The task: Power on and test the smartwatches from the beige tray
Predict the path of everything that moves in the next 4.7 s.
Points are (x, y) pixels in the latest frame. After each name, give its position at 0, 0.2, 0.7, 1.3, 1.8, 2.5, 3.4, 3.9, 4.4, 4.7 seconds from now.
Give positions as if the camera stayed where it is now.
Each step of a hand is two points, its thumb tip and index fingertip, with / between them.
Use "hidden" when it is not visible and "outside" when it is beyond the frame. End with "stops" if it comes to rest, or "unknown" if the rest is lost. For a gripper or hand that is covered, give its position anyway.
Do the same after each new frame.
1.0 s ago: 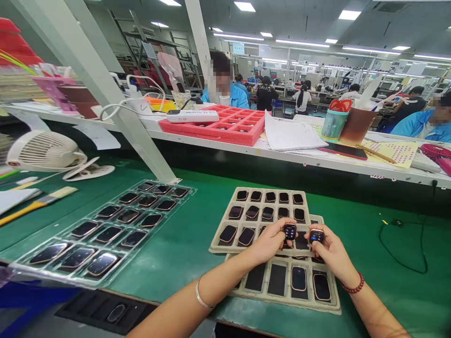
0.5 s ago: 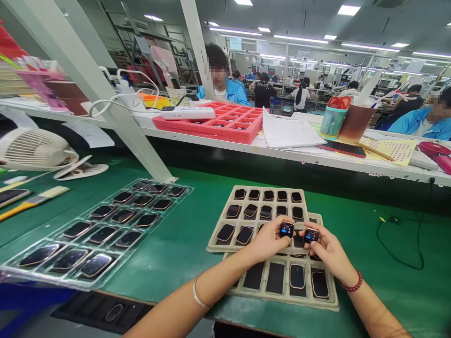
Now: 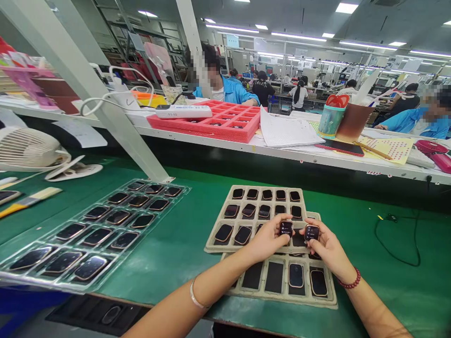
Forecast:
left hand: (292, 232)/(294, 221) (290, 227)/(295, 227) (289, 240)/(295, 221) (291, 235)/(297, 229) (290, 234)/(296, 230) (289, 239)/(294, 226) stops

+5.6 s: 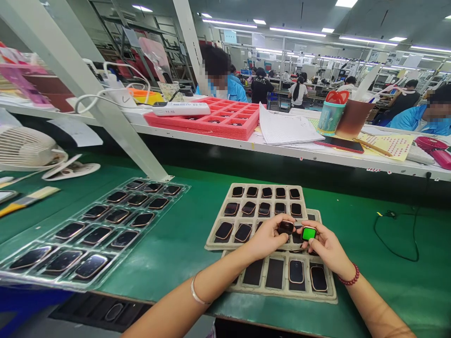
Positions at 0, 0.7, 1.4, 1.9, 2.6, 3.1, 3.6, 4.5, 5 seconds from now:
left hand: (289, 238)/(296, 223) (286, 240)/(296, 221) (288, 237)/(294, 221) (290, 237)/(294, 222) (294, 232)/(294, 229) (293, 227)/(295, 228) (294, 233)/(296, 226) (289, 227)/(295, 220) (288, 233)/(296, 216)
right hand: (307, 239)/(302, 224) (308, 241)/(302, 223) (307, 237)/(302, 224) (308, 238)/(302, 224) (309, 235)/(301, 227) (311, 234)/(303, 231) (311, 234)/(306, 232) (315, 230)/(306, 227) (311, 235)/(306, 221)

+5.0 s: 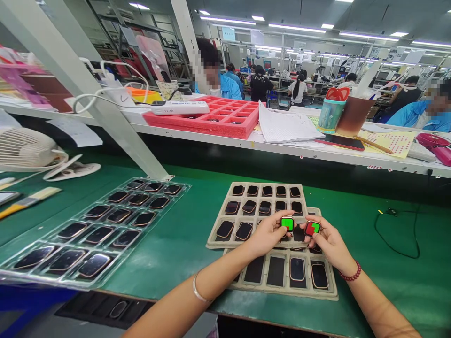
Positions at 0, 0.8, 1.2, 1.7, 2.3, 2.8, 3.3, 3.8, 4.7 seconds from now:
rose-gold smartwatch: (288, 224) (286, 225) (286, 225) (286, 225) (286, 225) (286, 226) (287, 226) (286, 225) (281, 208)
rose-gold smartwatch: (313, 228) (316, 232) (315, 233) (315, 232) (317, 233) (313, 231) (313, 232) (309, 231) (322, 216)
left hand: (289, 231)/(296, 214) (290, 233)/(296, 217) (288, 235)/(295, 217) (289, 235)/(296, 218) (289, 236)/(296, 218) (289, 235)/(296, 218) (290, 236)/(296, 218) (288, 235)/(295, 219) (277, 202)/(291, 212)
right hand: (311, 233)/(306, 219) (312, 233)/(308, 227) (311, 237)/(308, 226) (311, 239)/(308, 227) (311, 236)/(308, 228) (310, 237)/(306, 224) (310, 236)/(304, 223) (309, 239)/(302, 221) (328, 215)/(310, 216)

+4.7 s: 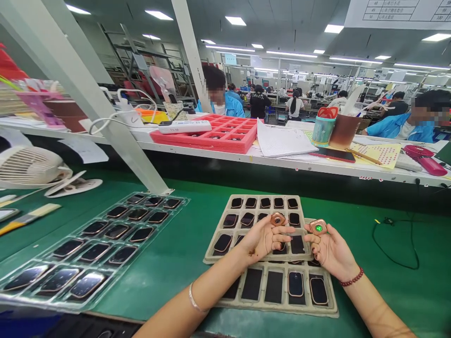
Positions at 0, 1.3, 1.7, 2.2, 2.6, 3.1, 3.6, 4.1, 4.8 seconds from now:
rose-gold smartwatch: (278, 220) (288, 240) stops
rose-gold smartwatch: (319, 227) (310, 244) stops
left hand: (274, 214)/(288, 224) (290, 248)/(295, 232) (290, 251)/(296, 234) (293, 245)/(295, 238) (292, 244)/(296, 239) (290, 248)/(295, 236) (291, 249)/(296, 239) (289, 247)/(296, 233) (287, 250)/(294, 232)
right hand: (324, 226)/(307, 228) (304, 247)/(302, 236) (304, 247)/(302, 235) (304, 247)/(301, 237) (305, 248)/(299, 238) (305, 248)/(300, 238) stops

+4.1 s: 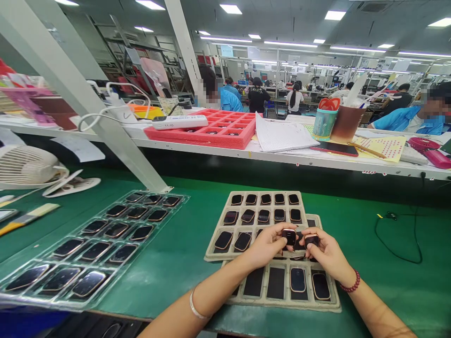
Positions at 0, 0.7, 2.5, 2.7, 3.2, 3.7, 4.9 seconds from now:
rose-gold smartwatch: (288, 237) (288, 235) (273, 230) (275, 230) (250, 267) (271, 248) (283, 230)
rose-gold smartwatch: (311, 241) (312, 241) (306, 335) (306, 249) (315, 249) (325, 249) (309, 233)
left hand: (291, 244)/(298, 229) (289, 247)/(295, 228) (279, 237)/(281, 223) (279, 236)/(282, 224) (229, 306)/(260, 248) (262, 282)/(282, 235) (284, 234)/(287, 217)
right hand: (306, 245)/(302, 234) (306, 248)/(302, 233) (327, 326)/(287, 292) (307, 252)/(299, 234) unknown

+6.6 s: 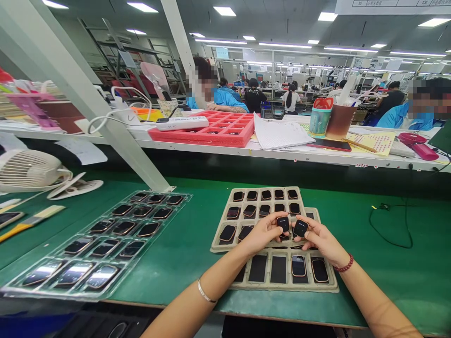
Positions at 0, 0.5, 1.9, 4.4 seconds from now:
rose-gold smartwatch: (300, 228) (310, 222) (313, 215) hidden
mostly empty beige tray: (280, 255) (280, 255) (280, 255) (303, 219)
left hand: (287, 229)/(289, 216) (283, 232)/(287, 219) (292, 242)/(295, 217) (243, 239)/(252, 214)
right hand: (303, 232)/(297, 218) (305, 219)/(303, 218) (318, 214)/(315, 210) (340, 209)/(336, 208)

